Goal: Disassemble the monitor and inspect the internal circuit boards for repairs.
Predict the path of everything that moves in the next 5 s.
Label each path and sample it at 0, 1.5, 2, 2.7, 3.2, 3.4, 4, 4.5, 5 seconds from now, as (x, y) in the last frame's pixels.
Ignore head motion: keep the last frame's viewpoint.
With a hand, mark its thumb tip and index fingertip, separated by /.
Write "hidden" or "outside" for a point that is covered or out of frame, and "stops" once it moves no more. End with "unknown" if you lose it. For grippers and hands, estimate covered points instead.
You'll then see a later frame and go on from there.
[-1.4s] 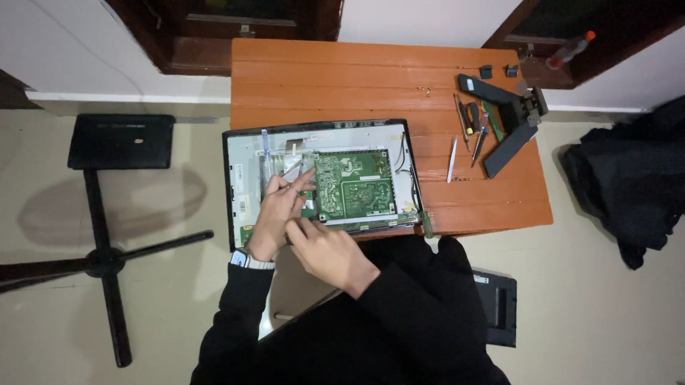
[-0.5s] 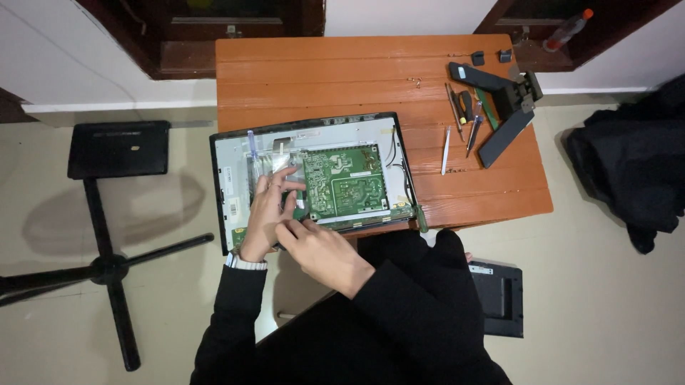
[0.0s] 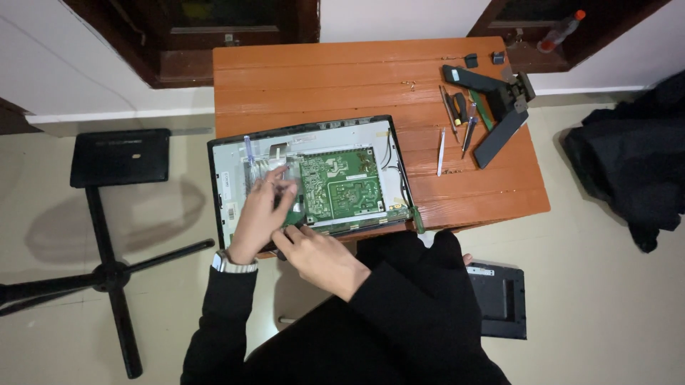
black-handled screwdriver: hidden (407, 203) (409, 233) (420, 240) (418, 224) (419, 221) (412, 192) (394, 187) (385, 179)
metal chassis tray with circuit boards: (317, 186) (317, 186) (317, 186) (317, 186) (323, 192) (323, 189) (328, 166) stops
left hand: (293, 186)/(288, 171) (306, 168)/(294, 179) (322, 158)/(319, 141) (269, 235)/(267, 221) (298, 234)/(296, 230) (297, 229)/(294, 228) (292, 174)/(288, 179) stops
right hand: (299, 251)/(280, 236) (395, 209)/(400, 196) (409, 244)/(406, 231) (409, 247)/(409, 233) (409, 234)/(414, 229) (412, 229)/(416, 223) (411, 204)/(411, 182) (396, 206)/(406, 205) (384, 198)/(396, 193)

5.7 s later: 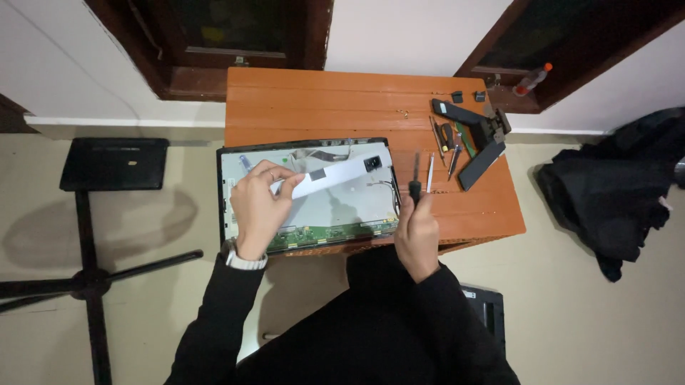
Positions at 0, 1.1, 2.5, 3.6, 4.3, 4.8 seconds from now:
black-handled screwdriver: (415, 184) (380, 237) (375, 239) (372, 238) (400, 217) (424, 214)
metal chassis tray with circuit boards: (330, 173) (323, 215) (324, 212) (323, 203) (330, 205) (328, 207)
left hand: (298, 176)/(296, 180) (309, 249)/(306, 248) stops
right hand: (405, 201)/(409, 199) (395, 236)/(394, 229) (399, 236)/(393, 233) (394, 229)/(391, 229) (396, 226)/(411, 219) (424, 228)/(437, 225)

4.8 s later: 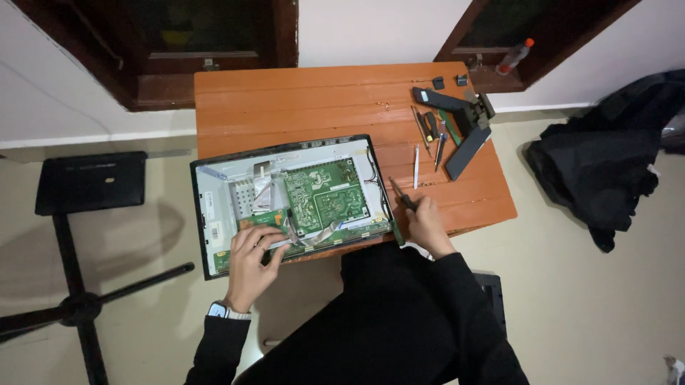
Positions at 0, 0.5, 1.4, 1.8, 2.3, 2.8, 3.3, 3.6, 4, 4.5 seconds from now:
small blue-handled screwdriver: (216, 174) (216, 174) (216, 174) (228, 179) (211, 167) (352, 206) (390, 195) (386, 193) (389, 195) (395, 207)
metal chassis tray with circuit boards: (300, 200) (300, 204) (314, 205) stops
left hand: (288, 244)/(284, 241) (252, 253)/(255, 232) (202, 205)/(211, 187) (227, 181)/(223, 174) (207, 175)/(206, 169) (363, 208)/(361, 194) (340, 227)/(338, 218) (347, 244)/(347, 234) stops
right hand: (406, 211)/(418, 208) (405, 219)/(431, 175) (444, 180)/(489, 161) (422, 183)/(425, 173) (400, 187)/(396, 180) (363, 212)/(364, 198) (386, 203)/(387, 179) (383, 203)/(383, 184) (386, 206)/(386, 190) (393, 220)/(398, 213)

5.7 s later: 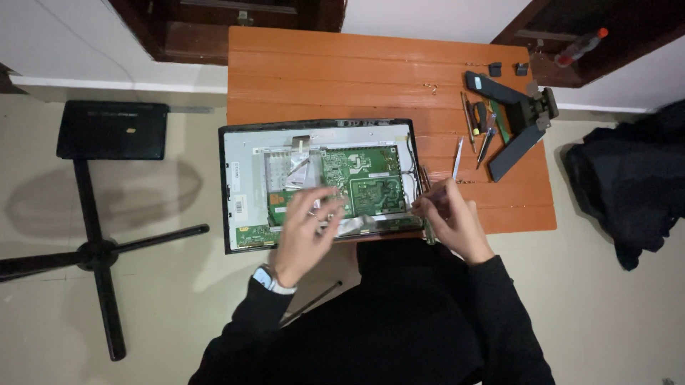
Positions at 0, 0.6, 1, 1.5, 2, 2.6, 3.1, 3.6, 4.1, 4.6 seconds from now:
small blue-handled screwdriver: (425, 203) (436, 212) (444, 213) (431, 202) (421, 209) (430, 217) (429, 225) (428, 223) (420, 221) (418, 219)
left hand: (340, 214)/(348, 201) (274, 194)/(273, 156) (272, 194)/(272, 156) (269, 202)/(269, 155) (269, 207)/(267, 157) (270, 200)/(268, 155) (272, 197)/(271, 150) (270, 201)/(265, 151) stops
right hand: (415, 204)/(421, 197) (446, 208)/(454, 207) (441, 213)/(449, 211) (426, 203)/(434, 201) (433, 207)/(425, 201) (447, 218)/(451, 216) (438, 227)/(447, 227) (425, 232)/(438, 234) (427, 230)/(424, 226) (426, 230)/(422, 232)

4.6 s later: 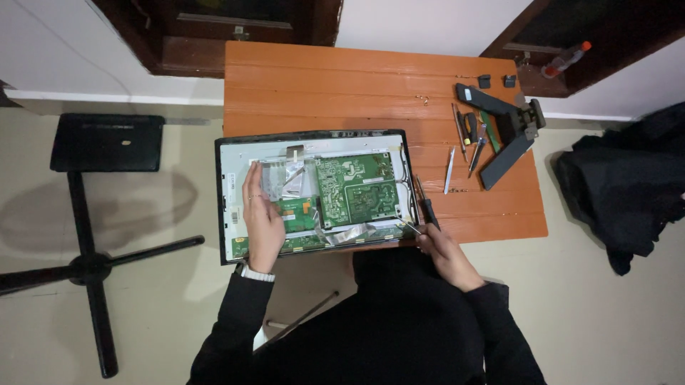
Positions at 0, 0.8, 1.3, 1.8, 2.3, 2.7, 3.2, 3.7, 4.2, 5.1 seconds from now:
small blue-handled screwdriver: (412, 227) (402, 217) (398, 212) (399, 214) (402, 215) (396, 221) (386, 218) (379, 215) (380, 212) (395, 217)
left hand: (265, 208)/(258, 163) (264, 202)/(257, 162) (266, 203)/(259, 162) (265, 199)/(260, 161) (265, 200)/(258, 162) (266, 200)/(258, 163) (265, 198)/(258, 163) (269, 202)/(263, 163) (273, 206)/(285, 171) (272, 207)/(285, 171)
right hand: (420, 237)/(417, 239) (405, 223)/(407, 225) (401, 213)/(401, 223) (400, 213)/(408, 228) (407, 217)/(406, 224) (404, 228)/(404, 226) (390, 227)/(393, 226) (389, 215)/(384, 230) (388, 213)/(388, 226) (402, 226)/(399, 226)

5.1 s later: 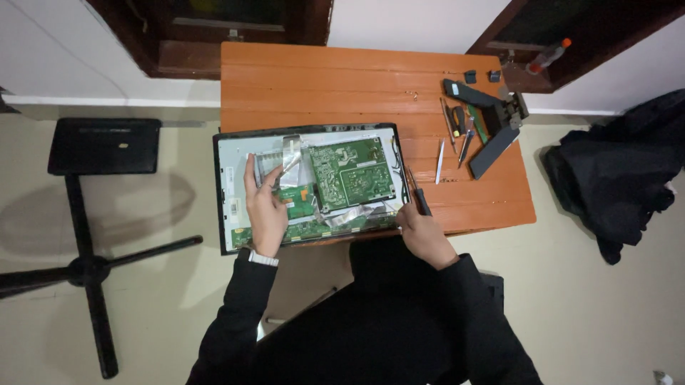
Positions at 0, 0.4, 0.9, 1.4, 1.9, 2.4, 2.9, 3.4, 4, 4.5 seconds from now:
small blue-handled screwdriver: (392, 211) (389, 210) (386, 206) (381, 201) (381, 206) (378, 205) (382, 213) (409, 194) (393, 142) (397, 143)
left hand: (271, 201)/(284, 166) (270, 199)/(285, 166) (271, 197)/(283, 164) (270, 195)/(281, 162) (269, 193)/(278, 159) (267, 191)/(279, 157) (262, 195)/(260, 154) (259, 188)/(256, 151) (260, 183)/(261, 151) (259, 180)/(261, 152)
right hand: (399, 220)/(396, 219) (395, 228)/(396, 228) (390, 227)/(395, 206) (382, 207)/(379, 210) (385, 217)/(378, 218) (380, 217)/(376, 222) (384, 221)/(379, 227) (411, 203)/(407, 200) (399, 150)/(400, 146) (401, 150)/(401, 146)

